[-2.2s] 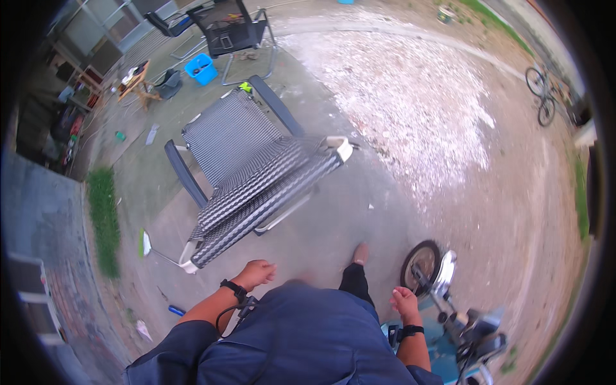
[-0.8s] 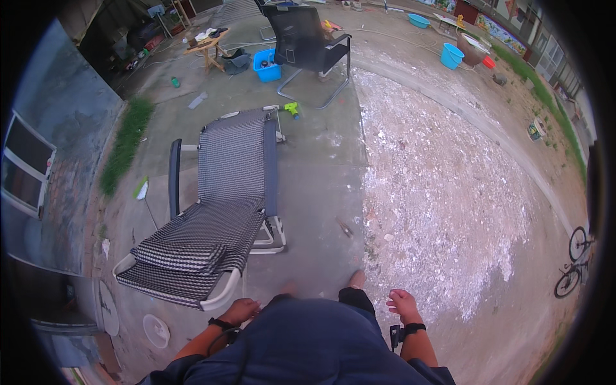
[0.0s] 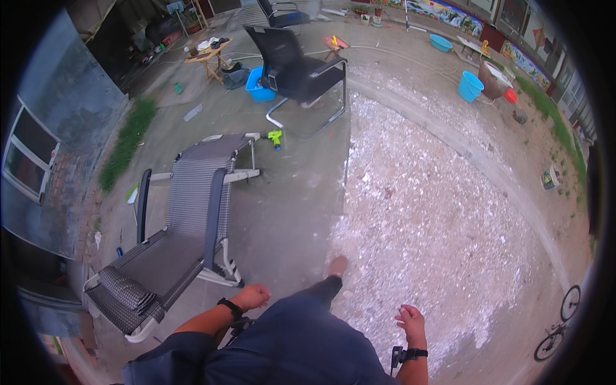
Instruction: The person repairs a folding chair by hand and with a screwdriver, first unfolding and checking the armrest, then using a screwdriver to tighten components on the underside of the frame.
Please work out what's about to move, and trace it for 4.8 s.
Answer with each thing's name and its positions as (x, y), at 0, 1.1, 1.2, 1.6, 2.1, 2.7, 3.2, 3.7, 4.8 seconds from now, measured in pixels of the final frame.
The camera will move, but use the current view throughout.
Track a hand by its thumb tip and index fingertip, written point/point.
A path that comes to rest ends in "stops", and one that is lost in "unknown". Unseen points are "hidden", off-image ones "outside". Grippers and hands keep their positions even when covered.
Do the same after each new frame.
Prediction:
left hand: (270, 295)/(268, 299) (356, 155)/(355, 162) (358, 146)/(357, 153) (359, 88)/(358, 93) (363, 77)/(363, 82) (348, 64)/(349, 68) (365, 76)/(365, 79) (361, 63)/(360, 67) (360, 57)/(357, 61)
right hand: (401, 311)/(402, 308) (460, 152)/(459, 155) (458, 148)/(457, 151) (453, 122)/(454, 126) (421, 71)/(421, 74) (372, 46)/(372, 50) (348, 51)/(348, 52) (345, 58)/(346, 60) (348, 54)/(349, 56)

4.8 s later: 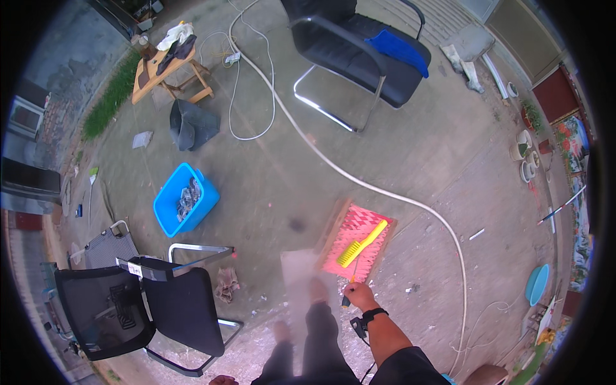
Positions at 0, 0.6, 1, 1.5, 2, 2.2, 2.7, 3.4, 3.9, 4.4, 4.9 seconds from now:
screwdriver with green and yellow handle: (351, 282) (319, 326) outside outside outside outside outside (120, 374) (108, 358) (96, 336) (100, 329)
checkered mesh folding lounge chair: (108, 247) (108, 247) (108, 247) (108, 247) (108, 247) (108, 247) (108, 247) (108, 247) (108, 247) (108, 247) (112, 289)
left hand: outside/(234, 380) (242, 379)/(244, 371) outside outside outside outside outside (121, 373)/(122, 371) (111, 359)/(110, 357) (99, 333)/(100, 334) (97, 329)/(98, 325)
right hand: (344, 292)/(347, 291) (332, 336)/(323, 324) outside outside outside outside outside (119, 373)/(120, 369) (119, 339)/(120, 332) (123, 309)/(120, 301) (124, 307)/(122, 303)

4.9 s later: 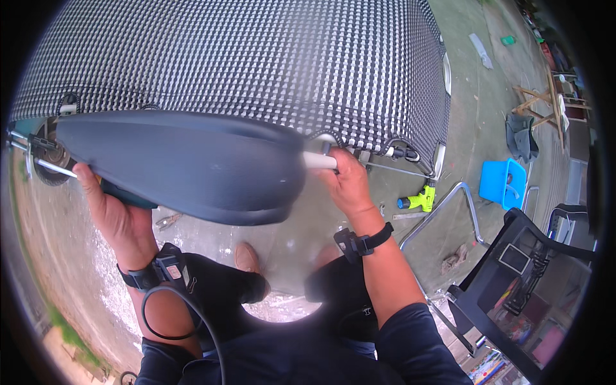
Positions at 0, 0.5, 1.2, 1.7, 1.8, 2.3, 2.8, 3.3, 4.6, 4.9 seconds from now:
screwdriver with green and yellow handle: (106, 188) (105, 165) (110, 160) (110, 168) (117, 162) (128, 172) (132, 160) (129, 131) (91, 137) (101, 158)
checkered mesh folding lounge chair: (217, 63) (226, 15) (227, 39) outside outside (208, 1) (216, 4) outside (187, 18) (185, 34)
left hand: (76, 169)/(95, 143) (75, 168)/(84, 137) (76, 154)/(96, 130) (89, 157)/(129, 123) (95, 150)/(134, 121) (109, 163)/(143, 139) (116, 149)/(139, 135) (122, 128)/(129, 117) (80, 134)/(84, 110) (89, 154)/(96, 136)
right hand: (315, 170)/(324, 157) (316, 163)/(323, 154) (333, 153)/(333, 143) (377, 154)/(370, 137) (384, 154)/(376, 136) (383, 158)/(377, 139) (388, 155)/(385, 139) (402, 153)/(397, 142) (398, 155)/(395, 145) (385, 164)/(385, 155)

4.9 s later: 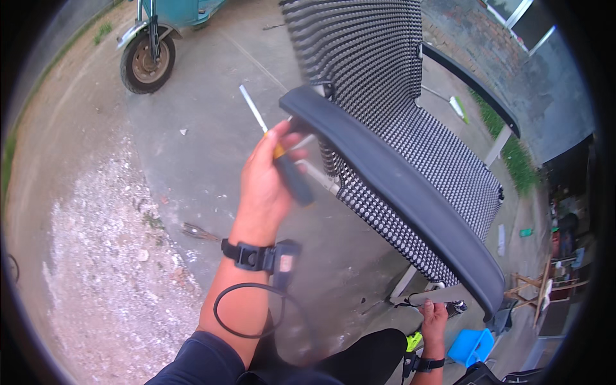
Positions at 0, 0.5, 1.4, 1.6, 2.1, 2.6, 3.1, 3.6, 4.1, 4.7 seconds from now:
screwdriver with green and yellow handle: (278, 151) (268, 246) (125, 224) (116, 136) (156, 25) outside outside (299, 10) (326, 43) (350, 64)
checkered mesh folding lounge chair: (385, 135) (402, 114) stops
left hand: (276, 134)/(289, 128) (260, 226)/(274, 229) (128, 246)/(144, 228) (100, 158)/(124, 146) (157, 25)/(169, 34) outside outside (306, 4)/(308, 10) (336, 36)/(338, 44) (364, 47)/(370, 60)
right hand: (426, 302)/(426, 297) (402, 338)/(408, 330) (409, 245)/(379, 215) (376, 156)/(360, 159) (263, 40)/(299, 66) (239, 64)/(301, 84) (263, 71)/(280, 94) (225, 94)/(244, 135) (237, 41)/(228, 80) (247, 48)/(264, 41)

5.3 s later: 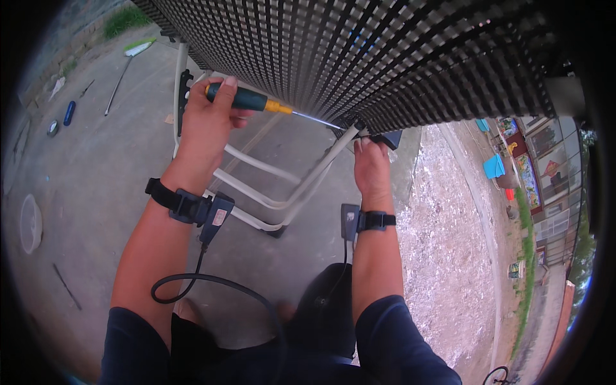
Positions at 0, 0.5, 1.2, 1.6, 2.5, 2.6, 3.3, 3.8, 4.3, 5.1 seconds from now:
screwdriver with green and yellow handle: (273, 106) (263, 103) (266, 106) (271, 101) (271, 102) (271, 102) (274, 99) (264, 97) (270, 94) (272, 96)
left hand: (232, 77)/(227, 81) (225, 82)/(223, 89) (229, 87)/(227, 93) (233, 82)/(236, 89) (237, 82)/(238, 90) (237, 81)/(238, 89) (238, 83)/(240, 84) (230, 80)/(233, 81) (237, 76)/(239, 76) (239, 78)/(243, 81)
right hand: (368, 141)/(373, 128) (374, 142)/(375, 129) (382, 143)/(382, 138) stops

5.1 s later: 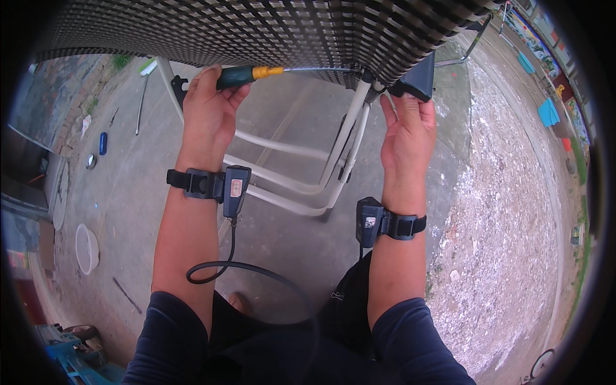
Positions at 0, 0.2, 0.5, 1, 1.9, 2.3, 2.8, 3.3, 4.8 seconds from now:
screwdriver with green and yellow handle: (261, 72) (260, 72) (264, 72) (261, 66) (262, 69) (264, 67) (265, 64) (266, 61) (270, 61)
left hand: (215, 67)/(222, 69) (215, 69)/(222, 67) (221, 68)/(227, 67) (217, 61)/(223, 66) (221, 70)/(221, 63) (219, 59)/(225, 70) (220, 64)/(220, 59) (217, 65)/(214, 52) (218, 60)/(221, 54)

